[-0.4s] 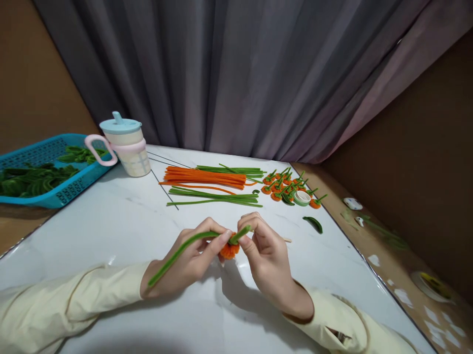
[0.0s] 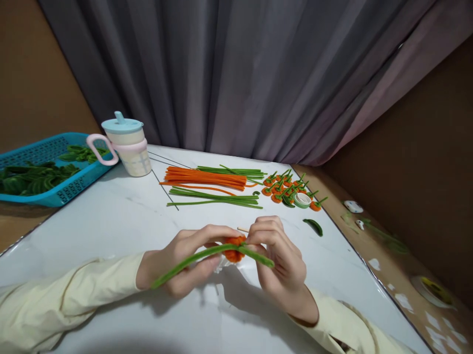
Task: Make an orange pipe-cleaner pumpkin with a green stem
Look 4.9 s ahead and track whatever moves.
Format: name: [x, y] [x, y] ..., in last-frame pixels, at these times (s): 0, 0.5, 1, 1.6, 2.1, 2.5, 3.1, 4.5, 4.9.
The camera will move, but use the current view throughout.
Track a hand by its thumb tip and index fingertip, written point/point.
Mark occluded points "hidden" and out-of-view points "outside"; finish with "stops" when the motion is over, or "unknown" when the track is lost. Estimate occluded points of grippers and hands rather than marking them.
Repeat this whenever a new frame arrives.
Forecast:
orange pipe-cleaner pumpkin with green stem: [234, 249] [231, 246] [231, 247] [235, 238] [226, 236] [223, 234] [219, 224] [220, 232] [219, 232]
wooden stick: [255, 233] [255, 233] [255, 233] [255, 233] [255, 233] [255, 233] [274, 237] [260, 262] [263, 265]
left hand: [220, 259]/[243, 236] [233, 241]/[250, 241] [235, 238]/[248, 246] [236, 233]/[239, 233] [227, 233]/[228, 229] [228, 233]/[223, 235] [222, 223]/[225, 210] [225, 241]/[221, 229] [226, 241]/[218, 233]
right hand: [255, 239]/[247, 249] [247, 236]/[238, 248] [249, 234]/[238, 238] [257, 230]/[235, 224] [237, 266]/[231, 268] [251, 223]/[252, 231] [263, 241]/[261, 237] [235, 243]/[221, 229] [233, 245]/[221, 231]

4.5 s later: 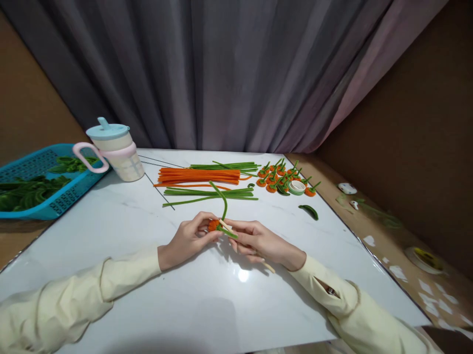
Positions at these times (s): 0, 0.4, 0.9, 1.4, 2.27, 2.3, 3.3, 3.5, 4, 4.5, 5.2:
orange pipe-cleaner pumpkin with green stem: [215, 226] [215, 226] [215, 228] [217, 230] [222, 230] [222, 230] [221, 224] [219, 223] [219, 229] [220, 245] [220, 249]
wooden stick: [246, 247] [249, 249] [248, 259] [243, 247] hidden hidden [241, 243] [244, 249] [256, 224] [249, 228] [249, 228]
left hand: [221, 234]/[217, 223] [222, 234]/[214, 227] [223, 234]/[214, 230] [227, 233]/[219, 229] [224, 230]/[221, 227] [224, 230]/[221, 227] [226, 230]/[231, 227] [225, 227]/[229, 223] [218, 224]/[228, 229] [219, 240]/[216, 245] [222, 245]/[225, 248]
right hand: [230, 234]/[217, 223] [228, 236]/[216, 225] [225, 238]/[213, 234] [236, 244]/[229, 253] [236, 240]/[217, 228] [236, 240]/[217, 228] [238, 237]/[225, 241] [237, 237]/[221, 235] [242, 222]/[236, 221] [238, 240]/[225, 248] [235, 239]/[230, 249]

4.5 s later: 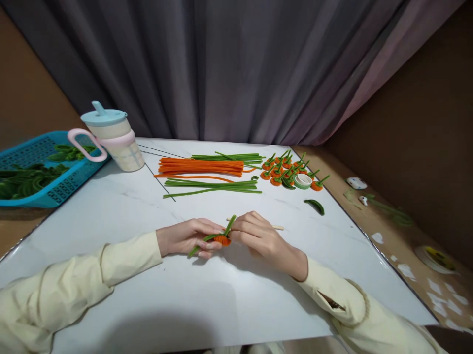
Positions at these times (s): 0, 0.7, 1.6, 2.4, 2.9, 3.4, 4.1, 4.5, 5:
orange pipe-cleaner pumpkin with green stem: [222, 239] [223, 243] [227, 241] [230, 241] [230, 240] [236, 223] [234, 221] [234, 223] [230, 225]
left hand: [221, 233]/[218, 238] [225, 239]/[228, 242] [229, 239]/[231, 246] [235, 238]/[230, 245] [237, 245]/[241, 244] [229, 219]/[218, 236] [237, 234]/[235, 249] [234, 223]/[238, 230] [228, 231]/[230, 238]
right hand: [242, 234]/[228, 242] [239, 233]/[233, 243] [248, 235]/[237, 241] [254, 240]/[244, 251] [245, 243]/[246, 250] [254, 228]/[248, 238] [238, 227]/[239, 236] [240, 228]/[240, 239] [248, 236]/[241, 240]

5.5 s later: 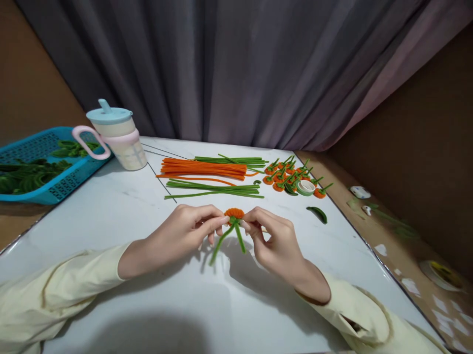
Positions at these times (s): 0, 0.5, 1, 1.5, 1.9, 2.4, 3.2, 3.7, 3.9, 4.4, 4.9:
orange pipe-cleaner pumpkin with green stem: [234, 215] [232, 206] [234, 205] [237, 203] [232, 215] [238, 214] [237, 212] [238, 210] [238, 213] [237, 217] [229, 224]
left hand: [226, 218]/[220, 234] [222, 206]/[225, 214] [218, 210]/[227, 214] [224, 196]/[225, 204] [212, 217]/[221, 220] [206, 226]/[227, 225] [247, 210]/[232, 224] [243, 205]/[227, 221] [241, 208]/[230, 222] [247, 214]/[235, 228] [240, 212]/[231, 228]
right hand: [250, 221]/[246, 233] [250, 220]/[242, 227] [255, 225]/[255, 225] [262, 218]/[257, 215] [257, 226]/[248, 222] [261, 220]/[249, 222] [261, 213]/[252, 220] [259, 210]/[251, 216] [262, 216]/[253, 218] [252, 217]/[248, 224] [248, 215]/[250, 216]

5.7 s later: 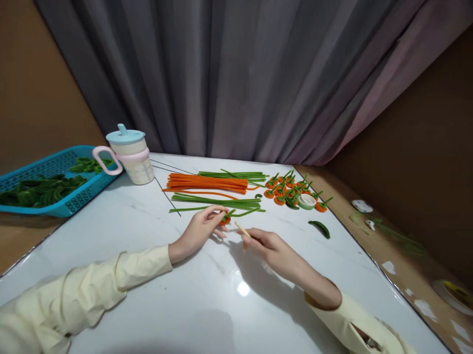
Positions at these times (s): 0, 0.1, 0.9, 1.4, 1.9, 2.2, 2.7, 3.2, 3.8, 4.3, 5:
orange pipe-cleaner pumpkin with green stem: [225, 218] [225, 220] [232, 227] [233, 229] [233, 229] [230, 231] [231, 235] [234, 231] [235, 233] [230, 230] [229, 254]
wooden stick: [255, 244] [259, 252] [259, 271] [260, 275] [263, 272] [262, 269] [261, 270] [263, 270] [267, 270] [267, 234] [261, 232]
left hand: [228, 212]/[228, 211] [229, 214]/[228, 213] [230, 235]/[231, 231] [230, 238]/[234, 234] [233, 237]/[233, 233] [237, 236]/[232, 229] [237, 223]/[238, 230] [237, 231]/[240, 226] [239, 232]/[243, 231] [228, 226]/[237, 225] [229, 247]/[236, 250]
right hand: [242, 237]/[243, 251] [241, 230]/[242, 249] [238, 239]/[231, 237] [236, 244]/[231, 240] [235, 241]/[234, 254] [240, 247]/[241, 259] [242, 252]/[225, 240] [243, 245]/[231, 245] [242, 241]/[235, 225] [255, 229]/[252, 233] [241, 248]/[234, 251]

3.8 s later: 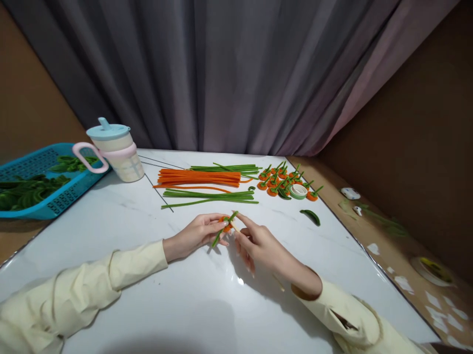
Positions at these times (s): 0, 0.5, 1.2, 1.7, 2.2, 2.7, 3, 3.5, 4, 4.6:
orange pipe-cleaner pumpkin with green stem: [227, 225] [222, 223] [221, 245] [222, 252] [230, 240] [232, 235] [231, 237] [229, 241] [228, 240] [229, 235]
wooden stick: [259, 259] [259, 225] [252, 222] stops
left hand: [230, 224]/[235, 223] [220, 219]/[229, 217] [221, 239]/[228, 241] [223, 244]/[227, 250] [229, 235]/[219, 238] [237, 246]/[225, 256] [234, 228]/[235, 234] [232, 232]/[235, 239] [232, 233]/[230, 242] [235, 236]/[236, 232]
right hand: [234, 233]/[227, 217] [247, 220]/[245, 224] [233, 240]/[225, 243] [233, 242]/[225, 251] [241, 251]/[235, 249] [243, 250]/[238, 246] [241, 253]/[237, 252] [244, 232]/[231, 240] [247, 237]/[234, 240] [249, 235]/[238, 244]

